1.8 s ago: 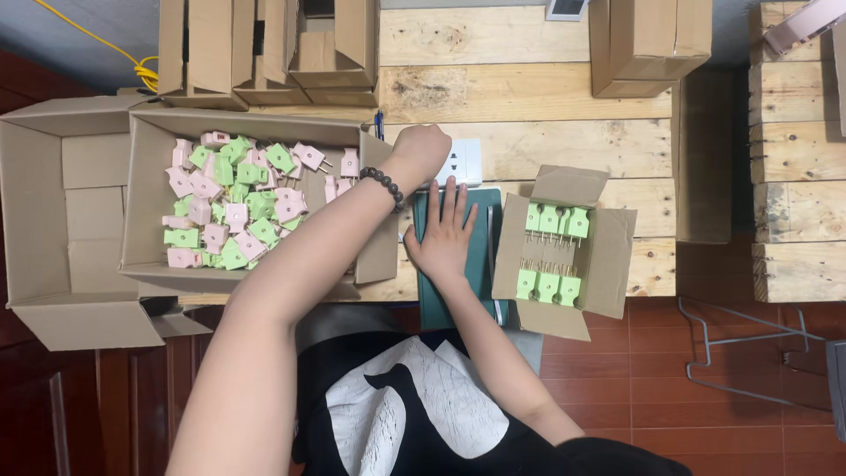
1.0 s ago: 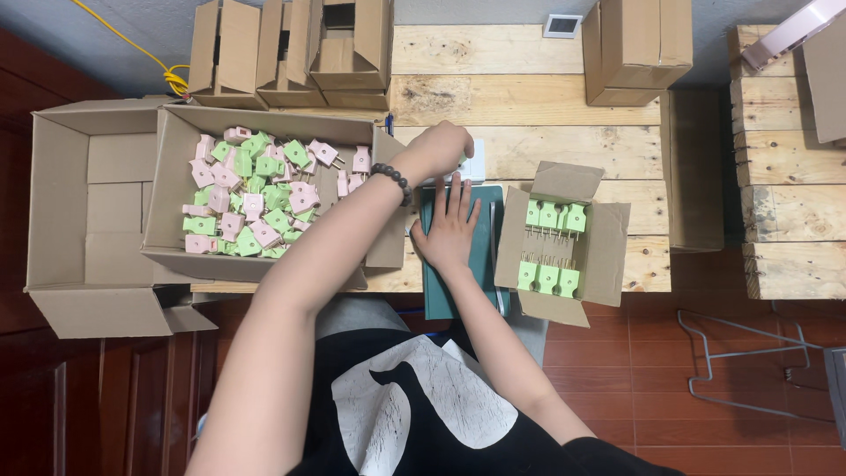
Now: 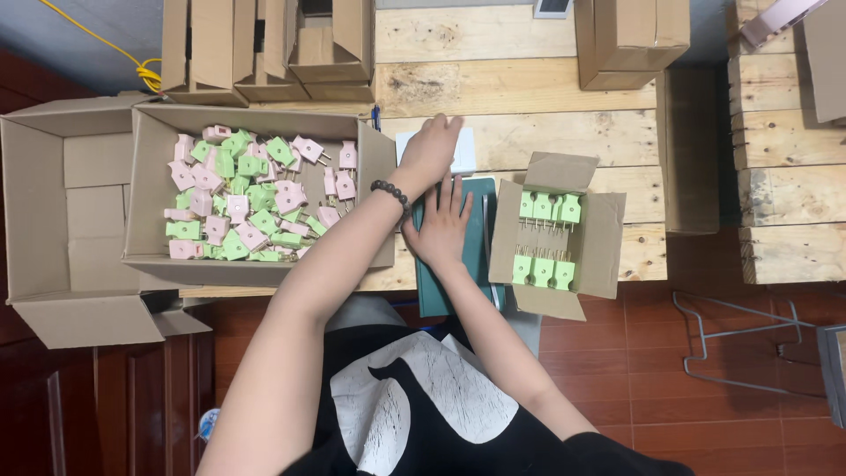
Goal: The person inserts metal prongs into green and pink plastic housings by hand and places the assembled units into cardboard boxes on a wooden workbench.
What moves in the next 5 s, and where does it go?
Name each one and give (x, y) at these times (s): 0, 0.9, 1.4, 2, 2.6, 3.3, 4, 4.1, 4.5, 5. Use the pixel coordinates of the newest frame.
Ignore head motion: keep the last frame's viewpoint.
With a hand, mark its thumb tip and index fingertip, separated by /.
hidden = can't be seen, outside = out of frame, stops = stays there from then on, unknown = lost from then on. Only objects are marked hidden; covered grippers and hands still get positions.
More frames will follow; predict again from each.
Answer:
green plastic plug: hidden (443, 122) (423, 149) hidden hidden hidden hidden (455, 130) (546, 171) (556, 206)
left hand: (449, 157)/(454, 129) (450, 139)/(433, 124) (412, 149)/(427, 148) (434, 145)/(438, 150) (426, 159)/(431, 140) (445, 149)/(461, 136) (450, 155)/(449, 133) (467, 144)/(456, 118) (551, 187)/(554, 154) (552, 208)/(551, 204)

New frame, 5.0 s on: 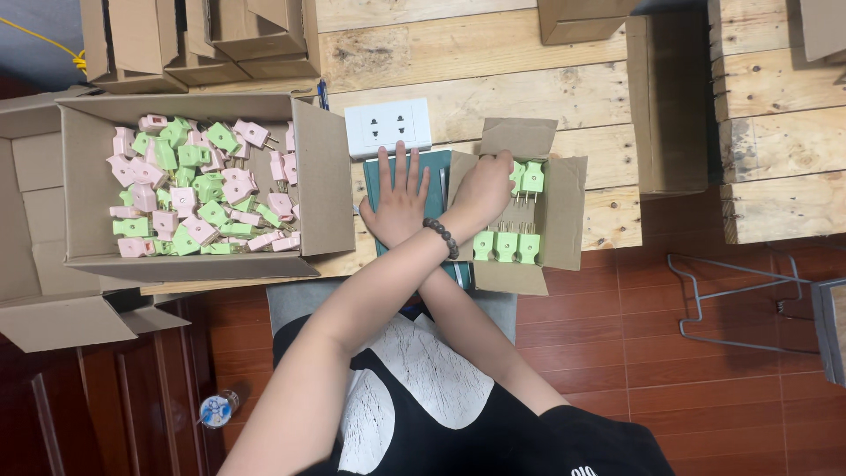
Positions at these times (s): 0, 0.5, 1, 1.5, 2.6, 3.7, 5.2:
green plastic plug: (268, 216) (268, 216) (268, 216) (277, 220) (257, 274) (367, 359) (376, 372)
left hand: (508, 179)/(508, 175) (498, 208)/(497, 197) (256, 225)/(245, 198) (277, 238)/(262, 197) (221, 295)/(229, 267) (325, 398)/(319, 378) (343, 413)/(344, 376)
right hand: (367, 198)/(380, 147) (365, 200)/(379, 148) (362, 200)/(374, 146) (357, 201)/(371, 146) (343, 285)/(351, 246) (380, 370)/(393, 325) (386, 403)/(400, 347)

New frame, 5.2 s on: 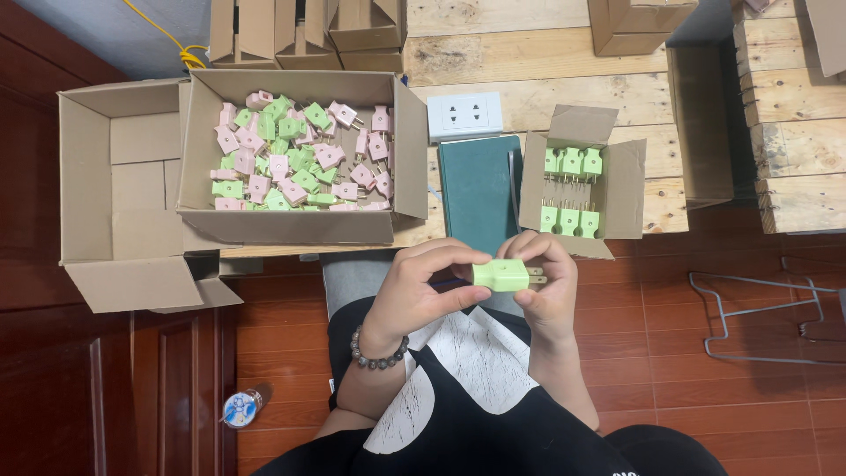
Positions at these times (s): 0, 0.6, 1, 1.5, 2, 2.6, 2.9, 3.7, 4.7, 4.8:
green plastic plug: (501, 275) (490, 277) (494, 258) (485, 269) (495, 274) (488, 258) stops
left hand: (489, 292)/(489, 260) (497, 272)/(510, 252) (481, 265)/(486, 237) (494, 290)/(497, 244) (487, 283)/(485, 249) (486, 274)/(484, 235) (479, 273)/(479, 237) (483, 272)/(484, 233) (475, 273)/(480, 241) (474, 271)/(475, 236)
right hand: (514, 297)/(517, 259) (470, 296)/(486, 277) (498, 276)/(519, 243) (488, 292)/(509, 253) (487, 289)/(494, 244) (487, 276)/(490, 231) (497, 271)/(507, 233) (506, 265)/(508, 233) (505, 262)/(504, 226) (507, 265)/(510, 232)

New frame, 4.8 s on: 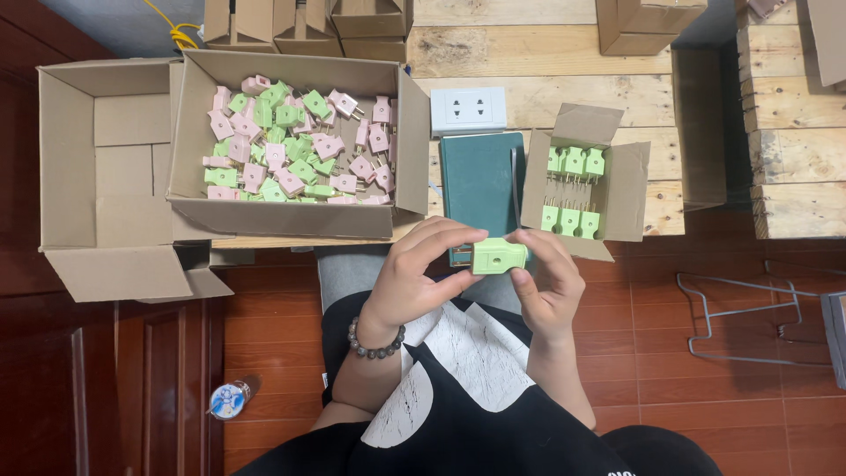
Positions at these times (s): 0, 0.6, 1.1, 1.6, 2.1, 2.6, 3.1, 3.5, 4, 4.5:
green plastic plug: (498, 257) (505, 262) (496, 266) (500, 264) (509, 260) (506, 259) (498, 255) (474, 236) (443, 99) (458, 91)
left hand: (482, 271)/(486, 235) (497, 281)/(493, 245) (508, 291)/(506, 245) (505, 281)/(510, 242) (494, 271)/(490, 236) (491, 265)/(493, 233) (483, 261)/(483, 231) (467, 252)/(474, 221) (444, 110)/(436, 97) (452, 103)/(451, 102)
right hand: (513, 265)/(518, 231) (520, 276)/(517, 257) (502, 270)/(505, 232) (498, 284)/(520, 247) (524, 282)/(527, 245) (513, 280)/(527, 243) (506, 275)/(521, 239) (482, 249)/(489, 216) (447, 163)/(464, 126) (444, 147)/(465, 111)

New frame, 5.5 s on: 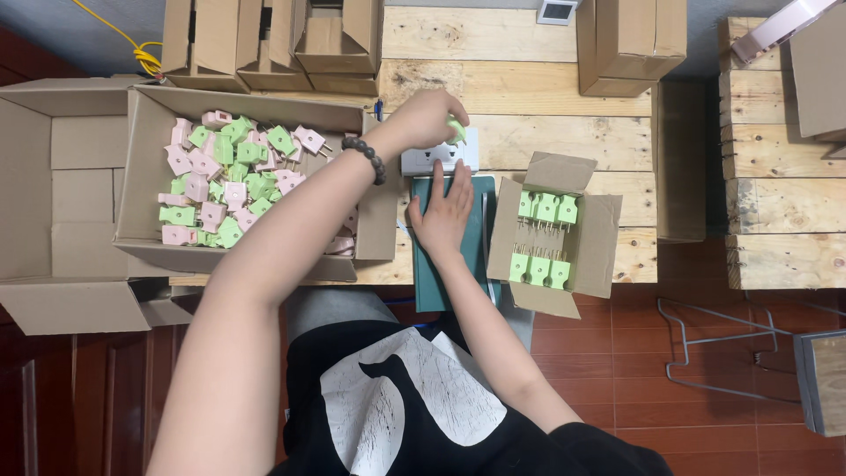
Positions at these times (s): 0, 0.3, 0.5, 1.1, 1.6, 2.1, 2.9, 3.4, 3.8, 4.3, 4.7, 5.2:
green plastic plug: (455, 131) (457, 133) (459, 134) (464, 138) hidden hidden (425, 146) (441, 135) (455, 125) (496, 173) (521, 202) (521, 201)
left hand: (454, 133)/(466, 127) (451, 145)/(455, 150) (460, 144)/(460, 151) (467, 153)/(465, 129) (447, 143)/(454, 141) (452, 154)/(453, 145) (406, 133)/(428, 144) (424, 138)/(434, 145) (462, 145)/(451, 117) (525, 200)/(543, 209) (527, 201)/(529, 201) (534, 196)/(535, 196)
right hand: (419, 197)/(439, 161) (416, 197)/(438, 165) (416, 198)/(438, 172) (417, 196)/(440, 167) (417, 199)/(439, 165) (416, 201)/(440, 173) (419, 198)/(439, 159) (419, 197)/(440, 164) (420, 199)/(442, 162) (428, 193)/(451, 162) (436, 195)/(461, 158) (420, 191)/(443, 153)

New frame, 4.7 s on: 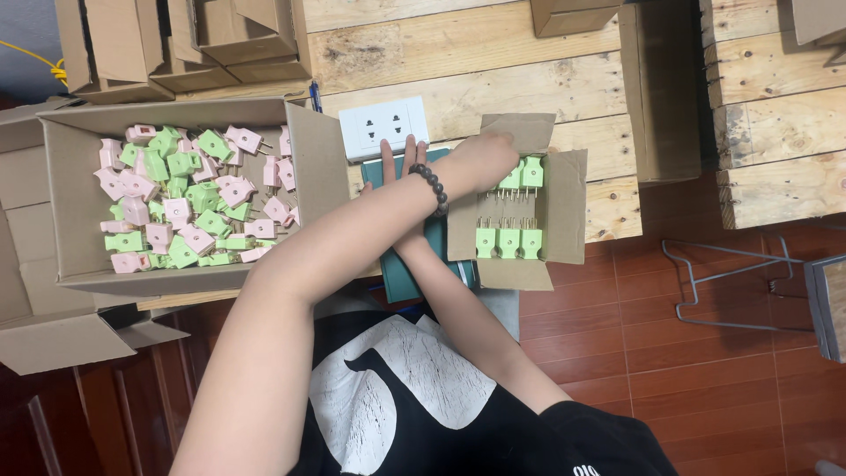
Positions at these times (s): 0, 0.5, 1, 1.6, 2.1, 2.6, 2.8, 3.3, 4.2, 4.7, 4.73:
green plastic plug: (184, 163) (184, 163) (184, 163) (216, 199) (253, 241) (381, 340) (377, 363) (364, 376) (369, 404) (362, 412) (360, 413)
left hand: (496, 170)/(499, 170) (500, 166)/(501, 166) (294, 194)/(284, 179) (192, 176)/(172, 142) (272, 260)/(253, 225) (368, 379)/(348, 341) (349, 396)/(341, 362) (346, 379)/(342, 350) (371, 379)/(372, 365) (376, 438)/(370, 392) (376, 439)/(368, 393)
right hand: (389, 183)/(408, 139) (374, 181)/(390, 135) (369, 185)/(384, 140) (369, 182)/(380, 140) (363, 190)/(372, 152) (421, 341)/(434, 286) (425, 358)/(427, 302) (393, 372)/(405, 342) (373, 413)/(386, 390) (387, 409)/(410, 366) (387, 408)/(407, 364)

